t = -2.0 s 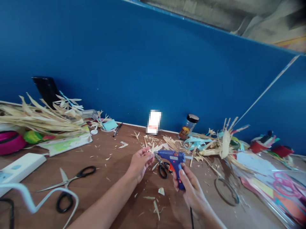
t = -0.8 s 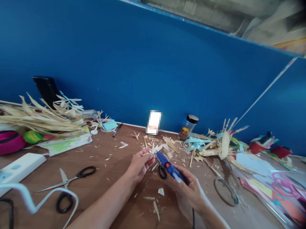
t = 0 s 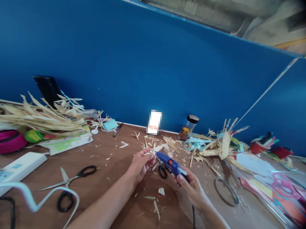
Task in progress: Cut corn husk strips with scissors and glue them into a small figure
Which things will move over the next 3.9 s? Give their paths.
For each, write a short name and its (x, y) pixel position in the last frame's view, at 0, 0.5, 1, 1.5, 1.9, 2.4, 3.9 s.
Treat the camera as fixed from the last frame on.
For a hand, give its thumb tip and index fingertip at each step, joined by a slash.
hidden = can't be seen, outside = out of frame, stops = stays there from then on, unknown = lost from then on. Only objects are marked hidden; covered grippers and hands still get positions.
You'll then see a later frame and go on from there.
blue hot glue gun: (172, 165) (173, 163) (172, 163) (173, 162) (187, 159) (239, 197) (235, 202)
left hand: (154, 153)/(151, 149) (153, 153)/(150, 149) (154, 153)/(151, 149) (154, 153)/(150, 149) (153, 154)/(150, 149) (150, 154)/(149, 148) (149, 151)/(146, 146)
right hand: (178, 175)/(174, 166) (180, 174)/(175, 168) (178, 173)/(174, 168) (179, 173)/(175, 167) (190, 171)/(187, 159) (248, 213)/(250, 199) (164, 167)/(160, 168)

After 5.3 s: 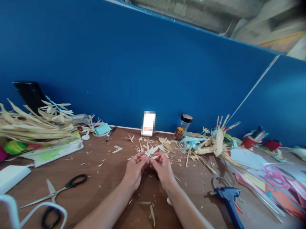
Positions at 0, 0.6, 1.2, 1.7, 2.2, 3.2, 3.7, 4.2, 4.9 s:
left hand: (148, 158)/(145, 153) (150, 158)/(146, 153) (151, 160)/(148, 154) (152, 160)/(148, 155) (153, 160)/(149, 155) (150, 159)/(146, 154) (151, 159)/(147, 154) (152, 162)/(150, 160) (153, 161)/(151, 166)
right hand: (151, 158)/(154, 155) (154, 157)/(153, 160) (154, 157)/(153, 161) (153, 157)/(153, 162) (153, 158)/(153, 162) (153, 159)/(153, 162) (153, 159)/(153, 163) stops

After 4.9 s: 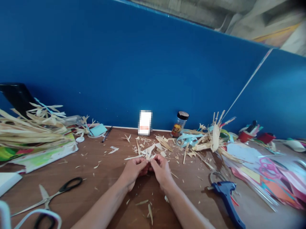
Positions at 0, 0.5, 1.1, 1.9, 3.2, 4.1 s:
small corn husk figure: (149, 157) (149, 158) (150, 158) (148, 157) (151, 161) (158, 168)
narrow corn husk strip: (142, 202) (142, 202) (142, 202) (142, 202) (156, 163) (161, 167)
left hand: (150, 160)/(148, 165) (151, 161)/(150, 163) (151, 161)/(150, 163) (150, 161)/(149, 160) (150, 166)/(155, 161) (159, 173)/(157, 173)
right hand: (151, 159)/(152, 163) (151, 158)/(152, 162) (152, 159)/(153, 163) (196, 193)/(193, 185) (159, 165)/(163, 164) (167, 165)/(161, 162)

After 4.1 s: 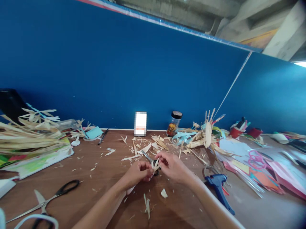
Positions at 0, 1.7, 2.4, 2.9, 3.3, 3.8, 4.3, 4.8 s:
small corn husk figure: (153, 166) (149, 160) (137, 151) (126, 145) (129, 146) (124, 148) (107, 143) (122, 146)
narrow corn husk strip: (157, 165) (153, 158) hidden hidden hidden hidden hidden hidden
long corn husk petal: (130, 158) (130, 158) (130, 158) (130, 158) (130, 158) (130, 158) (125, 159) (131, 151)
left hand: (154, 170)/(153, 170) (151, 165)/(150, 158) (140, 155)/(137, 150) (130, 150)/(126, 148) (133, 151)/(129, 149) (127, 151)/(126, 149) (111, 146)/(109, 146) (126, 149)/(124, 148)
right hand: (162, 162)/(156, 160) (153, 162)/(153, 155) (203, 180)/(199, 170) unknown

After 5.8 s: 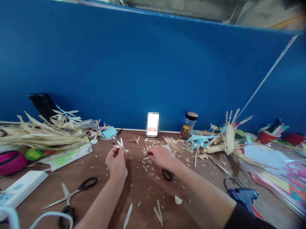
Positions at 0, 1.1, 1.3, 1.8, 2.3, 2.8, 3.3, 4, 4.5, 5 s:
small corn husk figure: (120, 145) (110, 143) (109, 142) (110, 143) (113, 143) (115, 143) (115, 143) (123, 146) (121, 147) (125, 145)
short corn husk petal: hidden hidden hidden (127, 160) (127, 160) hidden hidden (167, 196) stops
left hand: (124, 146)/(122, 146) (113, 145)/(111, 144) (113, 145)/(111, 144) (116, 145)/(113, 144) (117, 146)/(114, 145) (119, 146)/(117, 144) (119, 146)/(118, 145) (127, 148)/(125, 146) (125, 148)/(122, 147) (130, 148)/(127, 147)
right hand: (151, 157)/(148, 158) (124, 155)/(123, 153) (124, 153)/(124, 152) (130, 160)/(128, 158) (130, 158)/(130, 156) unknown

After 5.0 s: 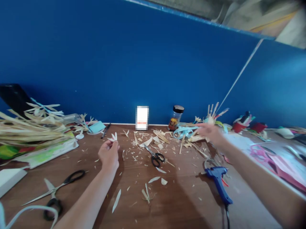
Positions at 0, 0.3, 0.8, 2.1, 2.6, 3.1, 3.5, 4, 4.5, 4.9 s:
blue hot glue gun: (218, 178) (218, 178) (219, 177) (164, 142) (160, 148) (159, 151) stops
small corn husk figure: (113, 138) (118, 138) (121, 139) (133, 141) (137, 143) (138, 143) stops
left hand: (118, 141)/(115, 140) (123, 141)/(120, 140) (126, 142)/(123, 141) (137, 144)/(134, 143) (139, 146)/(137, 142) stops

